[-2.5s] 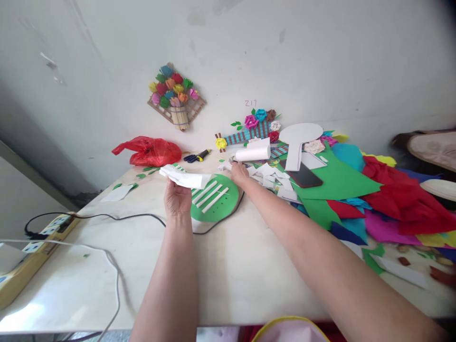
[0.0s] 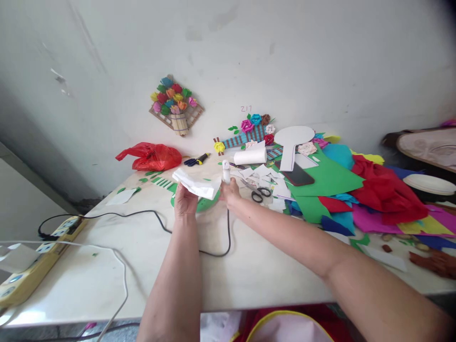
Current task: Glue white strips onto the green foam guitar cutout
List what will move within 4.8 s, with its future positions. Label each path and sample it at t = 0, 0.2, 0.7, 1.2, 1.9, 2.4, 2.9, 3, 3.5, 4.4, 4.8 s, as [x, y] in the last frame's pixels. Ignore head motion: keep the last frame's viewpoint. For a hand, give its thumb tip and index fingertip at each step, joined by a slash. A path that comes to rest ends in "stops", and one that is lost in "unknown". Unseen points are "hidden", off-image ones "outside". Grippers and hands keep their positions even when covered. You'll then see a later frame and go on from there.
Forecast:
white tissue paper sheet: [197, 186] [206, 186] [210, 190] [214, 195] [214, 197] [214, 198] [214, 199] stops
white hot glue gun: [226, 172] [232, 160] [233, 150] [228, 161] [229, 163] [227, 166] stops
left hand: [182, 182]/[182, 179] [191, 183]/[190, 183] [199, 184]/[199, 185] [205, 185]/[205, 186] stops
right hand: [219, 181]/[224, 182] [225, 171]/[228, 170] [225, 166]/[227, 161] [224, 176]/[226, 174] [224, 172]/[228, 178] [224, 175]/[230, 181] [222, 178]/[231, 182] [221, 178]/[231, 182] [222, 177]/[233, 181] stops

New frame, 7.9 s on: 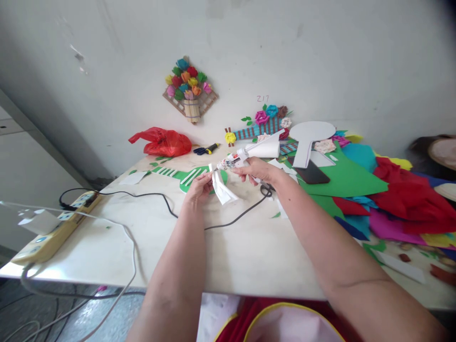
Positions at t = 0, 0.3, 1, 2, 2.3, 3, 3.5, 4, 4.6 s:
white tissue paper sheet: [222, 188] [222, 188] [221, 187] [211, 179] [220, 184] [234, 192] [241, 191] stops
white hot glue gun: [237, 160] [236, 161] [236, 163] [240, 174] [238, 174] hidden hidden hidden hidden
left hand: [212, 175]/[212, 175] [212, 175]/[212, 174] [211, 174]/[211, 173] [200, 167]/[198, 171] [210, 170]/[208, 172] [227, 176]/[225, 177] [228, 176]/[227, 178] [230, 176]/[228, 178] [232, 174]/[229, 177]
right hand: [231, 171]/[239, 174] [230, 174]/[239, 175] [231, 177]/[242, 176] [245, 180]/[240, 172] [244, 177]/[242, 172] [236, 159]/[231, 171] [236, 170]/[240, 170] [235, 169]/[239, 170] [233, 180]/[235, 179]

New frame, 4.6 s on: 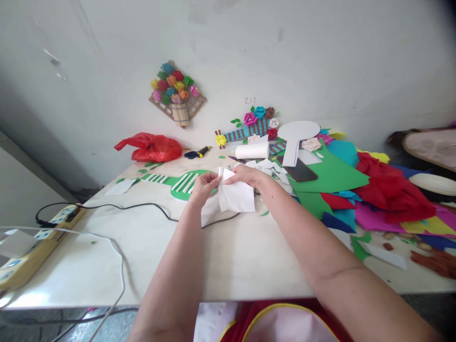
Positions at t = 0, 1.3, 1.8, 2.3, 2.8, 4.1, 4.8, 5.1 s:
right hand: [224, 184]/[227, 182] [221, 187]/[223, 183] [226, 183]/[225, 182] [227, 183]/[226, 181] [225, 170]/[227, 172] [228, 173]/[227, 172] [227, 174]/[226, 173] [223, 172]/[230, 176]

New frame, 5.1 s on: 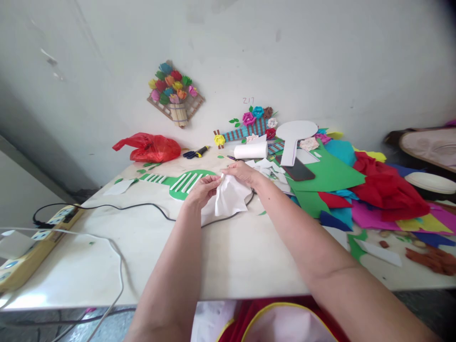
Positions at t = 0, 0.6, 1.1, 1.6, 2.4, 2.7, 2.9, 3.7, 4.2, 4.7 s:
white tissue paper sheet: [231, 196] [230, 196] [228, 184] [221, 169] [204, 161] [217, 166] [217, 166] [213, 166] [210, 165] [220, 185]
black-handled scissors: hidden hidden hidden [255, 185] [255, 185] [255, 185] [253, 184] [258, 163] [250, 150] [243, 154]
left hand: [221, 181]/[221, 181] [221, 182]/[220, 183] [213, 176]/[210, 177] [208, 175]/[205, 178] [196, 169]/[194, 168] [206, 171]/[203, 170] [207, 171]/[205, 171] [203, 171]/[202, 172] [201, 170]/[199, 171] [212, 175]/[213, 174]
right hand: [221, 172]/[228, 176] [219, 174]/[229, 177] [228, 171]/[228, 168] [240, 161]/[239, 160] [260, 166]/[258, 164] [258, 182]/[259, 177] [255, 187]/[255, 179] [255, 168]/[259, 168] [243, 150]/[250, 149] [234, 155]/[237, 151]

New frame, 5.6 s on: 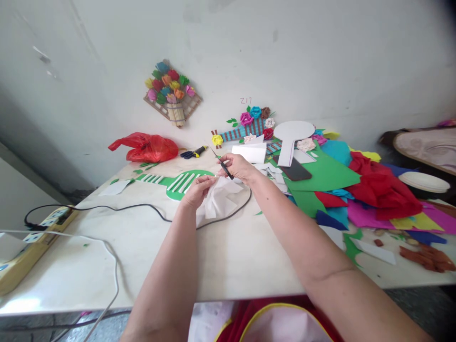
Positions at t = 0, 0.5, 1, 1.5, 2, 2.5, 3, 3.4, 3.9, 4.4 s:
black-handled scissors: [222, 164] [224, 158] [227, 162] [229, 172] [228, 172] [227, 173] stops
right hand: [217, 174]/[218, 164] [220, 169]/[220, 161] [224, 171]/[223, 164] [229, 183]/[226, 176] [230, 187]/[226, 177] [230, 187]/[226, 177] [229, 187]/[226, 176] [227, 186]/[226, 176] stops

